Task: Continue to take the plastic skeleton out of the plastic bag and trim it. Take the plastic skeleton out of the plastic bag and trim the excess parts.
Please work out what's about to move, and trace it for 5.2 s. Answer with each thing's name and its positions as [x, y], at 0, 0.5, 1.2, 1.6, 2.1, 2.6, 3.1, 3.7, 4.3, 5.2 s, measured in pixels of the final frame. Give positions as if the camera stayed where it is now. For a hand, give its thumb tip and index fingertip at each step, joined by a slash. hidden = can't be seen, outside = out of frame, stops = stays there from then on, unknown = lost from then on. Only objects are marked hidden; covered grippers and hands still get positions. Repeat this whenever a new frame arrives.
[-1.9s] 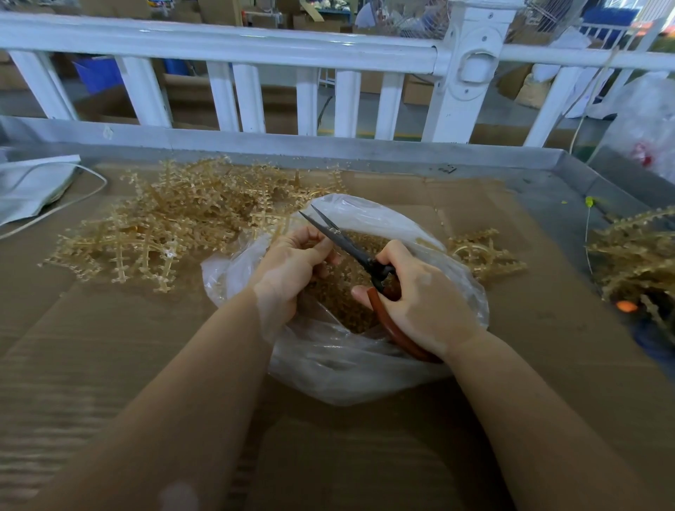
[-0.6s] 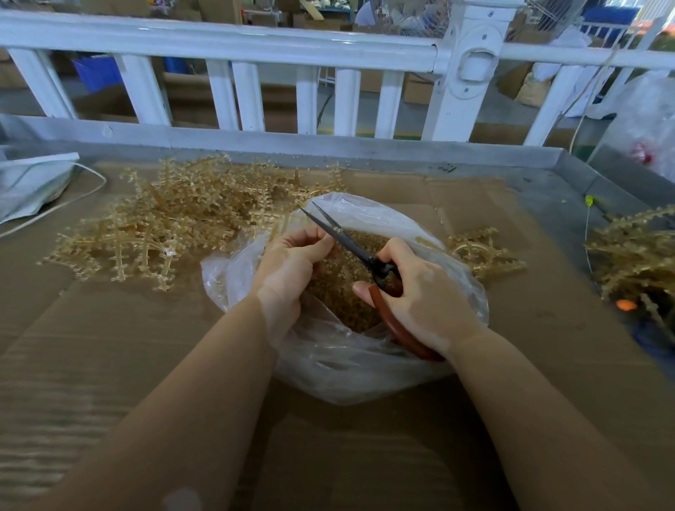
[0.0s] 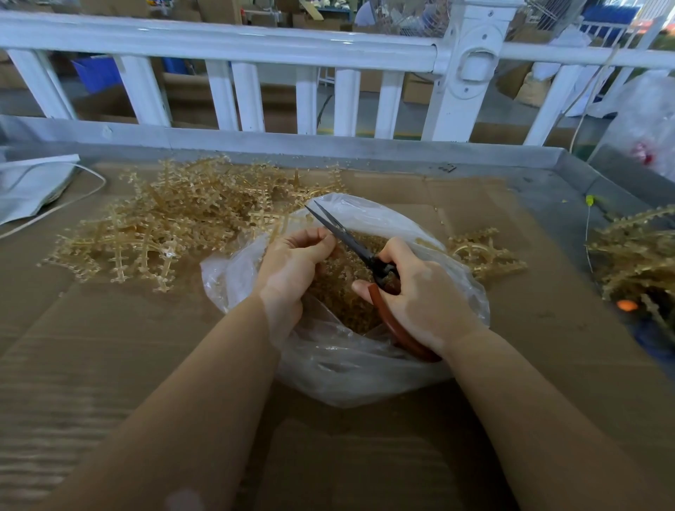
red-handled scissors: [381, 270] [381, 267] [396, 264] [395, 268] [395, 267] [396, 266] [398, 264] [406, 246] [418, 224] [407, 227]
gold plastic branch skeleton: [334, 264] [334, 264] [337, 268] [341, 262] [347, 276] [346, 277] [350, 274] [349, 246] [362, 232] [352, 266]
left hand: [335, 239]/[337, 241] [334, 239]/[335, 239] [336, 248]/[327, 241] [337, 230]/[332, 215] [352, 252]/[324, 212] [333, 249]/[337, 239] [325, 256]/[359, 225] [358, 225]/[359, 216] [347, 218]/[349, 223] [360, 221]/[360, 235]
right hand: [352, 283]/[378, 267] [351, 279]/[376, 262] [378, 271]/[397, 248] [379, 273]/[392, 257] [380, 273]/[394, 252] [378, 272]/[393, 252] [380, 268]/[393, 247] [385, 251]/[392, 242] [389, 240]/[407, 219] [381, 249]/[394, 221]

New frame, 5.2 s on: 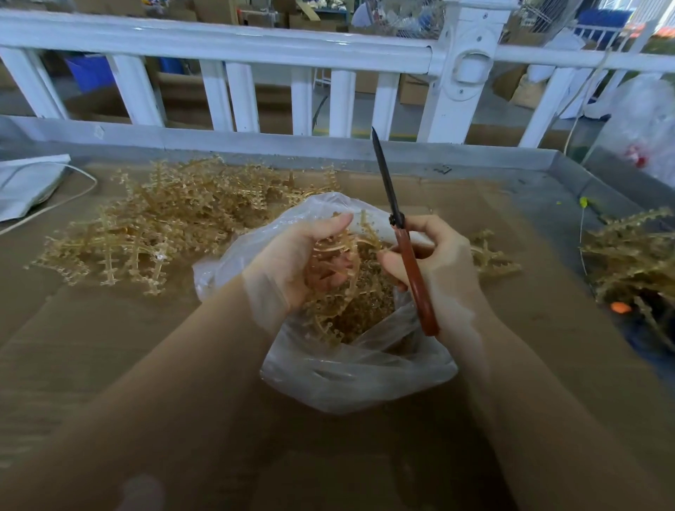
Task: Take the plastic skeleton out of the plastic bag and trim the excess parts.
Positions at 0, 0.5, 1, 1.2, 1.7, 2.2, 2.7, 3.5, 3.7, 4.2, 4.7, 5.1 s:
red-handled scissors: [401, 230] [376, 244] [389, 243] [390, 239] [376, 264] [389, 247] [374, 263] [379, 271] stops
gold plastic branch skeleton: [346, 269] [341, 281] [341, 277] [339, 277] [333, 283] [332, 282] [329, 288] stops
left hand: [354, 224]/[354, 238] [352, 237]/[360, 240] [341, 234]/[339, 235] [337, 235]/[338, 235] [340, 239]/[340, 239] [336, 238]/[340, 242] [336, 241]/[338, 243] [335, 243]/[340, 241] [335, 244]/[339, 242] [331, 246]/[336, 246] [335, 246]/[337, 242] [337, 247]/[341, 243]
right hand: [375, 252]/[388, 224] [354, 262]/[364, 232] [362, 245]/[378, 238] [365, 242]/[382, 240] [351, 272]/[370, 259] [361, 253]/[375, 249] [355, 278]/[367, 264] [353, 288]/[372, 271] [354, 290]/[374, 271] [353, 291]/[370, 265] [351, 287]/[373, 270] [351, 289]/[375, 273]

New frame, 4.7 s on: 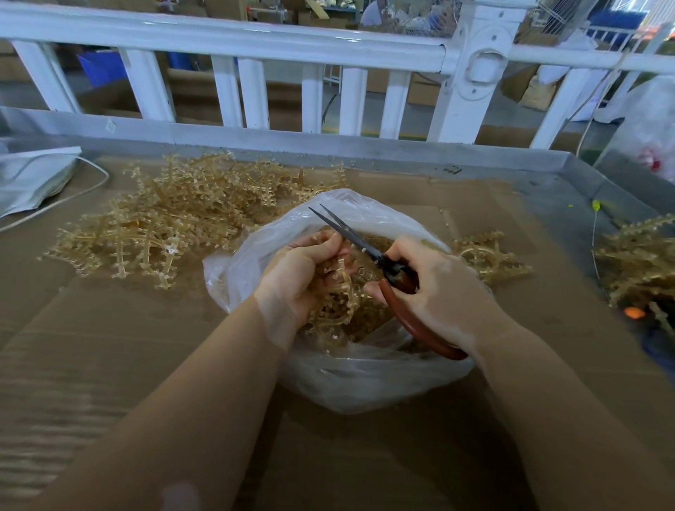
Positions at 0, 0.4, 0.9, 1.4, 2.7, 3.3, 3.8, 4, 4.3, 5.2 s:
red-handled scissors: [388, 269] [390, 269] [390, 275] [389, 279] [399, 280] stops
right hand: [362, 285]/[384, 268] [362, 287]/[386, 272] [366, 286]/[388, 274] [371, 291]/[386, 278] [372, 296]/[391, 276] [367, 298]/[391, 282] [368, 294]/[393, 286] [375, 297]/[394, 277] [375, 301]/[394, 277] [372, 297]/[397, 284]

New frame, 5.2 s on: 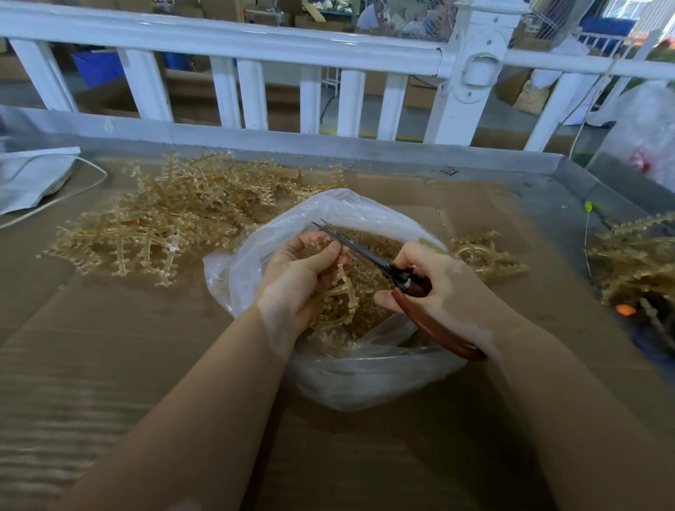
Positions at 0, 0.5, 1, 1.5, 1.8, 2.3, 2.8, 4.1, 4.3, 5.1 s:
red-handled scissors: [400, 278] [407, 272] [408, 271] [411, 267] [412, 257] [397, 232] [422, 223] [406, 276] [405, 277] [399, 282]
gold plastic branch skeleton: [343, 290] [344, 287] [350, 286] [347, 276] [346, 275] [356, 274] [370, 269] [344, 273] stops
left hand: [344, 247]/[342, 236] [346, 246]/[336, 234] [362, 252]/[353, 248] [357, 251]/[339, 245] [351, 253]/[344, 245] [375, 248]/[340, 230] [349, 247]/[374, 242] [339, 231]/[340, 240] [335, 229]/[337, 237] [328, 231]/[338, 237]
right hand: [372, 294]/[396, 282] [378, 283]/[399, 275] [382, 277]/[399, 271] [380, 272]/[402, 271] [384, 262]/[402, 260] [380, 259]/[384, 231] [395, 245]/[410, 218] [381, 289]/[400, 273] [380, 294]/[399, 274] [372, 298]/[392, 279]

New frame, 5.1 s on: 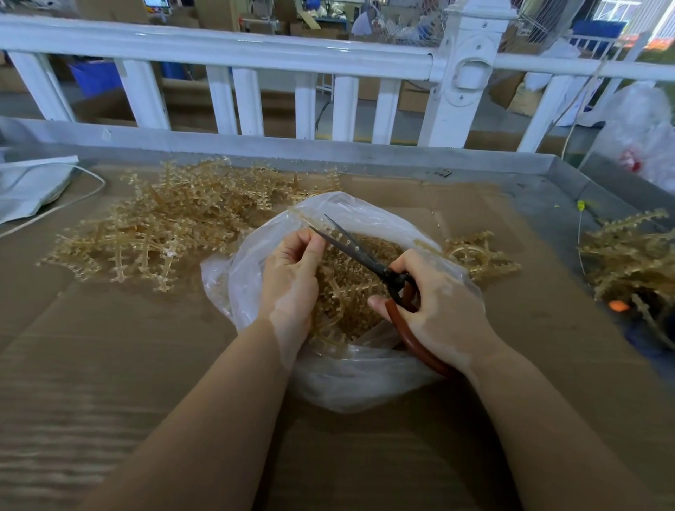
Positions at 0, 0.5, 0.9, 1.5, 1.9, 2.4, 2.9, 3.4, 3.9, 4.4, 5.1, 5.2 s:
left hand: [323, 233]/[333, 240] [324, 235]/[333, 238] [324, 236]/[334, 242] [324, 234]/[332, 240] [323, 236]/[334, 242] [326, 236]/[335, 244] [327, 235]/[335, 242] [329, 236]/[335, 243] [329, 237]/[336, 243] [332, 238]/[340, 243] [339, 245]/[345, 252] [341, 245]/[345, 255]

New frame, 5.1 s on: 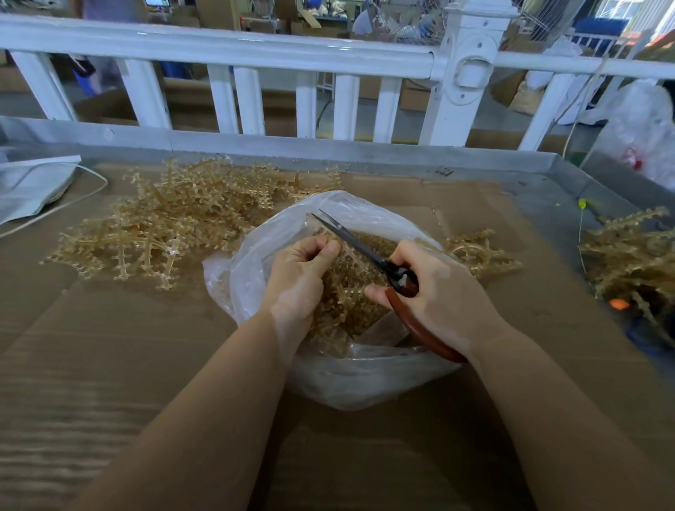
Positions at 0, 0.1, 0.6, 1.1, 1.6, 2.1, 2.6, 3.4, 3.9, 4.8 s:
red-handled scissors: [394, 274] [395, 274] [395, 275] [406, 263] [395, 234] [405, 225] [415, 215] [387, 231] [401, 222] [399, 251]
gold plastic branch skeleton: [342, 279] [342, 279] [342, 279] [346, 273] [351, 270] [355, 267] [344, 255] [346, 246] [357, 256] [350, 260]
left hand: [340, 243]/[346, 250] [342, 243]/[346, 253] [343, 246]/[349, 251] [342, 242]/[346, 246] [351, 242]/[355, 241] [358, 240]/[338, 210] [373, 193]/[376, 188] [332, 216]/[329, 217] [339, 256]/[341, 241] [324, 252]/[327, 234]
right hand: [364, 290]/[393, 277] [365, 287]/[392, 274] [364, 287]/[394, 276] [371, 270]/[392, 263] [374, 251]/[385, 229] [386, 239]/[396, 220] [387, 230]/[406, 209] [382, 242]/[383, 220] [383, 242]/[396, 218] [383, 267]/[391, 242]

